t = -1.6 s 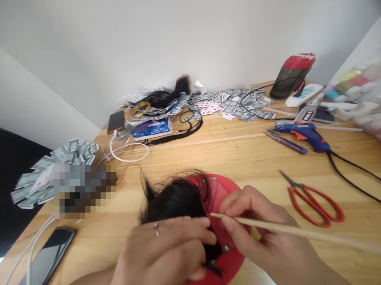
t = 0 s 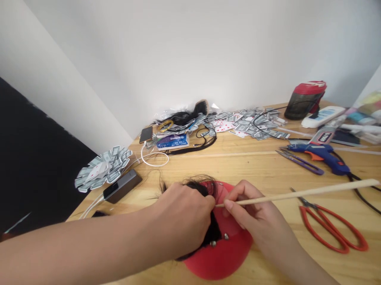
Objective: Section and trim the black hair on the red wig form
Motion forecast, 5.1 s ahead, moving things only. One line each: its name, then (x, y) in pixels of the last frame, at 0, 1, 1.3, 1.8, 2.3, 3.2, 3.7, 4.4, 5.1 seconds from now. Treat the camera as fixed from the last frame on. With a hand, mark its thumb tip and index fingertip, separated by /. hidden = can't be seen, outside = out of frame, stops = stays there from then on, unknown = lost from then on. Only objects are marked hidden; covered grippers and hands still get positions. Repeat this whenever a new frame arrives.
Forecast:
long wooden stick tool: (298, 194) (298, 199) (292, 190) (288, 191) (286, 190) (270, 216) (269, 216) (267, 216) (264, 223)
thin lock of black hair: hidden hidden hidden hidden hidden (201, 204) (203, 203) (197, 196) (197, 194)
left hand: (203, 208)/(198, 222) (205, 202)/(199, 217) (202, 210)/(196, 220) (186, 209)/(195, 219) (194, 217)/(195, 227) (200, 203)/(209, 213) (200, 201)/(208, 211) (197, 193)/(200, 207) (194, 192)/(193, 208)
right hand: (223, 197)/(229, 208) (220, 202)/(231, 209) (220, 199)/(230, 207) (220, 198)/(229, 207) (220, 198)/(229, 207) (226, 207)/(230, 214) unknown

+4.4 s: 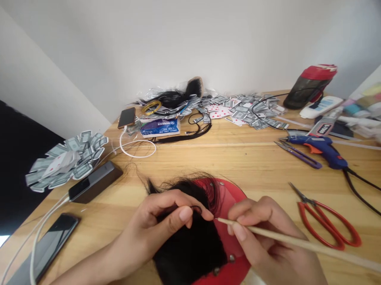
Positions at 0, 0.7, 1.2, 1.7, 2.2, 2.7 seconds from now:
long wooden stick tool: (298, 242) (297, 257) (295, 254) (305, 253) stops
thin lock of black hair: (195, 209) (195, 207) (192, 207) (191, 203) (190, 201) (192, 206)
left hand: (195, 206)/(200, 226) (192, 206)/(189, 227) (190, 205)/(196, 224) (188, 199)/(192, 218) (188, 198)/(188, 220) (193, 203)/(198, 224)
right hand: (233, 221)/(241, 230) (234, 223)/(238, 237) (233, 226)/(237, 237) (233, 220)/(238, 228) (234, 223)/(239, 231) (233, 223)/(237, 231)

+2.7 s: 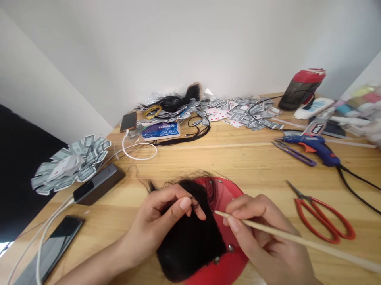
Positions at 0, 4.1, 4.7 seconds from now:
long wooden stick tool: (296, 239) hidden (262, 231)

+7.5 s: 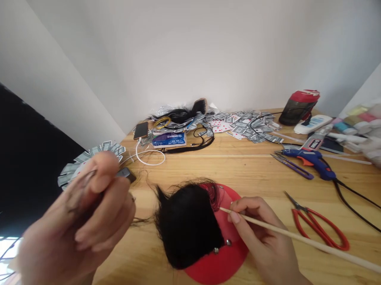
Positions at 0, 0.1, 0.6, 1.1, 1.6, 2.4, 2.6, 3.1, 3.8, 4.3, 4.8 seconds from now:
long wooden stick tool: (298, 237) (301, 235) (351, 165) (312, 161) (357, 141) (301, 214) (332, 208) (361, 205) (255, 232) stops
red-handled scissors: (313, 222) (313, 222) (313, 222) (313, 222) (313, 222) (313, 222) (313, 222) (313, 222) (306, 220) (299, 209) (266, 227)
thin lock of black hair: (180, 163) (181, 160) (188, 146) (202, 138) (212, 135) (217, 161) (216, 163) (224, 160) (225, 159) (229, 163) (229, 163)
right hand: (232, 210)/(233, 214) (236, 207)/(236, 211) (302, 143)/(287, 141) (224, 137)/(223, 151) (266, 121)/(268, 134) (227, 152)/(231, 162) (234, 148)/(232, 144) (233, 155)/(237, 171) (306, 213)/(300, 211) (299, 215)/(301, 215) (249, 237)/(262, 233)

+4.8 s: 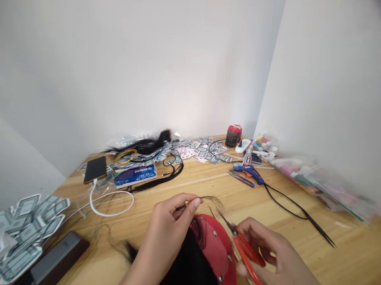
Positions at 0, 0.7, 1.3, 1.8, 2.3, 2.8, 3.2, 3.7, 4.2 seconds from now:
red-handled scissors: (243, 245) (242, 243) (244, 245) (245, 242) (245, 241) (263, 244) (279, 246) (285, 247) (304, 245)
thin lock of black hair: (208, 198) (211, 202) (214, 206) (216, 206) (222, 213) (217, 203) (224, 203) stops
left hand: (199, 200)/(204, 206) (206, 206)/(210, 215) (209, 212)/(214, 226) (209, 213)/(213, 235) (216, 226)/(223, 246) (207, 222)/(215, 222) (210, 236)/(219, 211) (202, 238)/(221, 213) (208, 233)/(221, 214)
right hand: (236, 265)/(243, 254) (225, 249)/(241, 246) (225, 238)/(241, 245) (229, 234)/(246, 245) (231, 229)/(241, 240) unknown

